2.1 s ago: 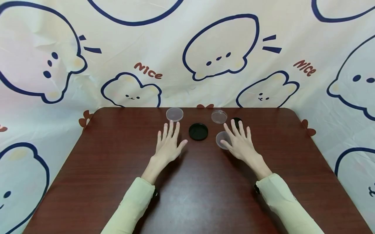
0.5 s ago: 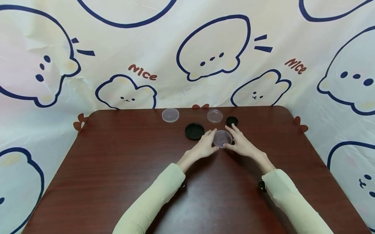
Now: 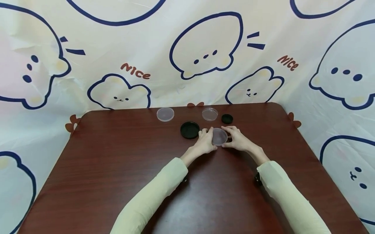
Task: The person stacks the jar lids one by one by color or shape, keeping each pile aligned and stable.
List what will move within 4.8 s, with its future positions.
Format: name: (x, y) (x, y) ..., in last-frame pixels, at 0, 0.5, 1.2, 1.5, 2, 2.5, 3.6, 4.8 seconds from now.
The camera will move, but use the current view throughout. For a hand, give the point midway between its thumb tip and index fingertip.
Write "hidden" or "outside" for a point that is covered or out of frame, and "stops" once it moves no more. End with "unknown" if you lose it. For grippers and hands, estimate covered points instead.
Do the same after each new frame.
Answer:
large translucent lid: (218, 136) (218, 136) (218, 137) (214, 141) (205, 145) (194, 149) (190, 155) (189, 156)
left hand: (212, 136) (212, 135) (212, 137) (208, 141) (199, 145) (187, 150) (182, 156) (181, 157)
right hand: (218, 136) (218, 135) (217, 137) (214, 140) (205, 144) (194, 149) (190, 154) (189, 155)

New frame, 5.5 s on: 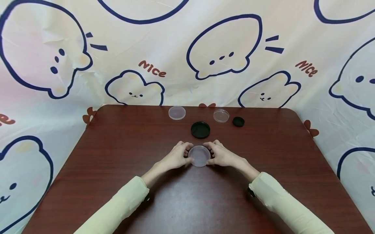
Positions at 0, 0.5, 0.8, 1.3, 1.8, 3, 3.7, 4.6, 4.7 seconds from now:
left hand: (190, 154) (182, 145) (178, 142) (172, 132) (167, 125) (166, 114) (169, 113) stops
right hand: (201, 153) (199, 151) (199, 148) (196, 139) (189, 130) (179, 111) stops

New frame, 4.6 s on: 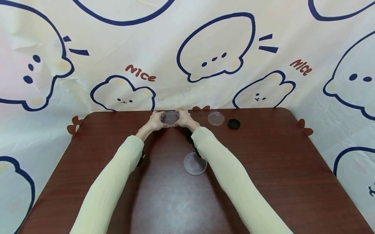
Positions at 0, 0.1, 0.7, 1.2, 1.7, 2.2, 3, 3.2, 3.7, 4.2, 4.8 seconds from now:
frosted translucent lid: (170, 118) (170, 117) (170, 118) (171, 118) (172, 120) (174, 121) (182, 127) (184, 130) (187, 137) (191, 144) (195, 153)
left hand: (164, 118) (163, 118) (163, 119) (164, 120) (165, 121) (166, 122) (173, 128) (175, 131) (179, 138) (182, 145) (187, 154)
right hand: (170, 118) (170, 118) (170, 118) (171, 118) (172, 120) (174, 120) (182, 126) (184, 130) (188, 137) (192, 144) (197, 152)

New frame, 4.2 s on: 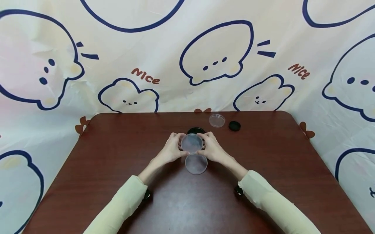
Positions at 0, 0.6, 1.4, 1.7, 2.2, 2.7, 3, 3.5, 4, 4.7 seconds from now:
frosted translucent lid: (192, 144) (196, 152) (196, 160) stops
left hand: (184, 145) (188, 153) (188, 161) (188, 163) (189, 163) (188, 163) (188, 160) (188, 161) (188, 158) (186, 143)
right hand: (193, 143) (198, 152) (198, 160) (198, 161) (198, 162) (197, 162) (198, 161) (198, 160) (200, 157) (207, 145)

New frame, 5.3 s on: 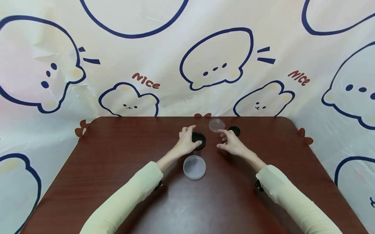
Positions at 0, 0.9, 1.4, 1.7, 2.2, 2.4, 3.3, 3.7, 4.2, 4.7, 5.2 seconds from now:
small clear lid: (217, 125) (216, 125) (216, 124) (216, 124) (215, 123) (214, 124) (211, 130) (209, 134) (205, 142) (200, 148) (196, 157)
left hand: (195, 133) (208, 125) (210, 126) (210, 124) (209, 123) (207, 124) (205, 130) (202, 134) (199, 141) (194, 148) (189, 157)
right hand: (214, 137) (216, 125) (215, 125) (214, 125) (212, 124) (211, 124) (210, 130) (208, 134) (204, 141) (200, 148) (196, 157)

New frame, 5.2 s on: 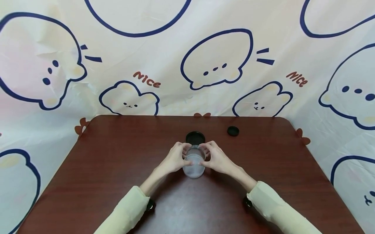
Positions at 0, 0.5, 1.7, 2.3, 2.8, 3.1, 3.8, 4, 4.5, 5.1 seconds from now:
small clear lid: (196, 155) (195, 163) stops
left hand: (189, 155) (188, 163) (188, 164) (188, 163) (186, 156) (185, 152) (188, 136) (197, 131) (212, 129) (227, 129)
right hand: (196, 155) (194, 162) (193, 163) (193, 162) (193, 159) (195, 156) (210, 141) (218, 138) (230, 136) (235, 133)

